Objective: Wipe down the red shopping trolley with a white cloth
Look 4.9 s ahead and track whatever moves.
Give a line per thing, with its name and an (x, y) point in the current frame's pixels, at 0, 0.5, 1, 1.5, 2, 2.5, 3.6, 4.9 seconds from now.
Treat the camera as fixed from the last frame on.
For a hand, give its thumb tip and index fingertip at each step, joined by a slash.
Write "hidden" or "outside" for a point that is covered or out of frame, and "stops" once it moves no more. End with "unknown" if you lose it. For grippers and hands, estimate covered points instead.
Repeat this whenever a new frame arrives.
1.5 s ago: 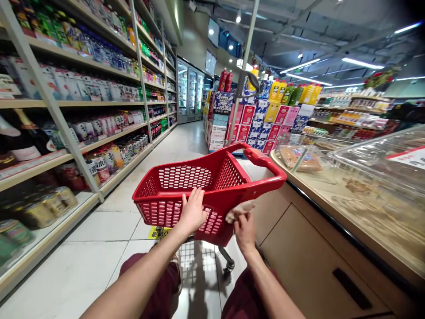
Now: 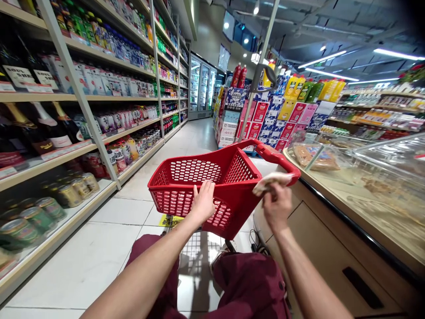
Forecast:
white cloth: (271, 182) (258, 179) (272, 176) (248, 188) (217, 195) (192, 196) (167, 197) (187, 198)
left hand: (210, 203)/(214, 185) (198, 210)/(204, 189) (201, 209)/(204, 189) (245, 194)/(244, 185) (201, 196)/(206, 192) (174, 199)/(181, 191) (160, 200)/(167, 190) (176, 199)/(183, 190)
right hand: (268, 194)/(269, 186) (257, 186)/(257, 181) (263, 185)/(263, 179) (257, 193)/(255, 182) (237, 196)/(234, 187) (222, 202)/(219, 192) stops

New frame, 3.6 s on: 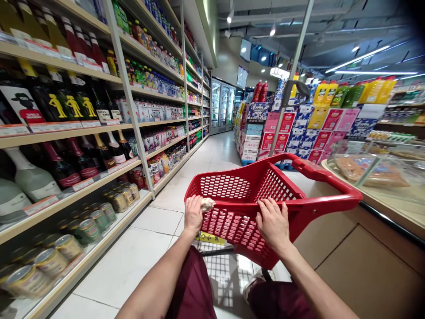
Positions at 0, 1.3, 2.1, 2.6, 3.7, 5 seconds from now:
white cloth: (206, 205) (224, 206) (216, 205) (230, 207) (236, 204) (298, 193)
left hand: (200, 207)/(205, 197) (214, 206)/(220, 199) (212, 205)/(217, 199) (220, 208)/(226, 199) (221, 216)/(220, 196) (228, 218)/(227, 199)
right hand: (259, 212)/(258, 202) (262, 214)/(258, 202) (262, 214)/(258, 202) (263, 214)/(258, 202) (254, 206)/(245, 200) (294, 200)/(292, 192)

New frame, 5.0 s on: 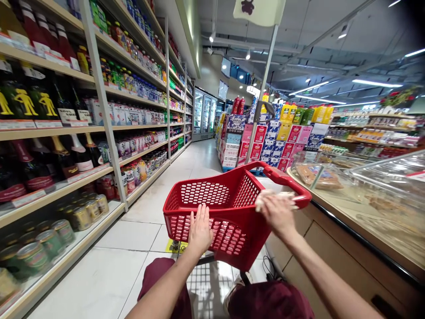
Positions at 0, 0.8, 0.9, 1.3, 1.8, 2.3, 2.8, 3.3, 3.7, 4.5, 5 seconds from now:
white cloth: (269, 199) (278, 199) (267, 200) (288, 199) (257, 200) (230, 212) (209, 213) (173, 214) (183, 215) (268, 202) (294, 196)
left hand: (208, 228)/(208, 208) (209, 228)/(208, 209) (209, 227)/(208, 208) (213, 227)/(212, 207) (209, 228)/(211, 208) (193, 231)/(193, 209) (178, 230)/(177, 210) (160, 235)/(159, 215) (176, 229)/(177, 210) (209, 229)/(211, 209) (223, 229)/(224, 207)
right hand: (265, 206)/(264, 198) (271, 207)/(270, 198) (263, 208)/(261, 200) (277, 203)/(276, 196) (261, 207)/(257, 198) (236, 214)/(234, 206) (214, 218)/(212, 209) (177, 218)/(175, 213) (188, 215)/(185, 209) (249, 209)/(245, 202) (282, 203)/(281, 194)

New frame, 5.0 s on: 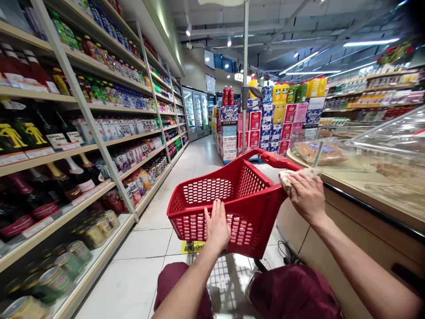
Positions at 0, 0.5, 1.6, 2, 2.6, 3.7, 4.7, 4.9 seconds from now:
white cloth: (292, 179) (292, 182) (257, 196) (222, 208) (179, 218) (209, 205) (258, 220) (273, 180)
right hand: (281, 188)/(279, 180) (281, 189)/(277, 181) (244, 203)/(241, 201) (219, 208)/(219, 209) (175, 220)/(174, 219) (208, 221)/(205, 219) (252, 217)/(249, 220) (271, 197)/(265, 195)

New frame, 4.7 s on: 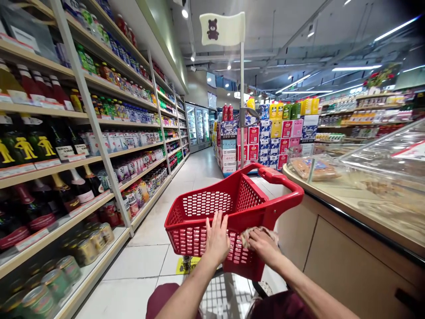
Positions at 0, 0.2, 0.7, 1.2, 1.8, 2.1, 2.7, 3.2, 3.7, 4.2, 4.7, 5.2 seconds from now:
white cloth: (256, 236) (269, 196) (284, 187) (272, 197) (219, 241) (198, 230) (176, 237) (244, 210) (287, 192) (269, 202) (266, 205) (268, 201)
left hand: (224, 235)/(226, 215) (226, 233)/(229, 212) (229, 235)/(230, 212) (219, 240)/(220, 216) (192, 248)/(193, 224) (171, 253)/(171, 230) unknown
right hand: (250, 232)/(247, 236) (268, 212)/(262, 211) (275, 209)/(270, 207) (267, 214)/(263, 212) (221, 239)/(215, 242) (192, 239)/(191, 243) (177, 239)/(177, 241) (241, 214)/(232, 208) (278, 200)/(270, 190) (261, 209)/(252, 199) (255, 209)/(250, 202) (255, 207)/(251, 203)

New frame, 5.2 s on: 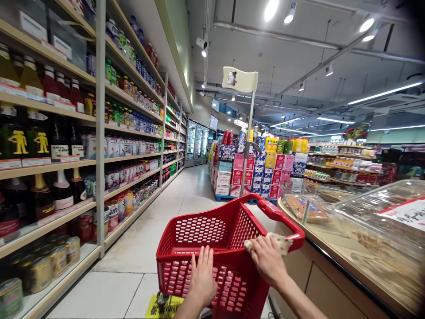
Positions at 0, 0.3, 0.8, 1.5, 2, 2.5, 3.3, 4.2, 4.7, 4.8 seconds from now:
white cloth: (271, 243) (267, 240) (256, 237) (250, 234) (231, 245) (217, 252) (201, 250) (219, 248) (190, 250) (193, 250)
left hand: (212, 282)/(211, 250) (212, 279)/(212, 248) (250, 241)/(249, 225) (245, 238)/(244, 227) (230, 245)/(230, 241) (213, 248)/(214, 245) (193, 244)/(196, 241) (216, 244)/(213, 251) (189, 250)/(189, 246) (190, 251)/(190, 249)
right hand: (257, 248)/(253, 241) (259, 245)/(254, 239) (257, 242)/(252, 226) (263, 224)/(259, 218) (253, 237)/(249, 233) (242, 247)/(240, 239) (245, 250)/(242, 240) (243, 252)/(242, 242) stops

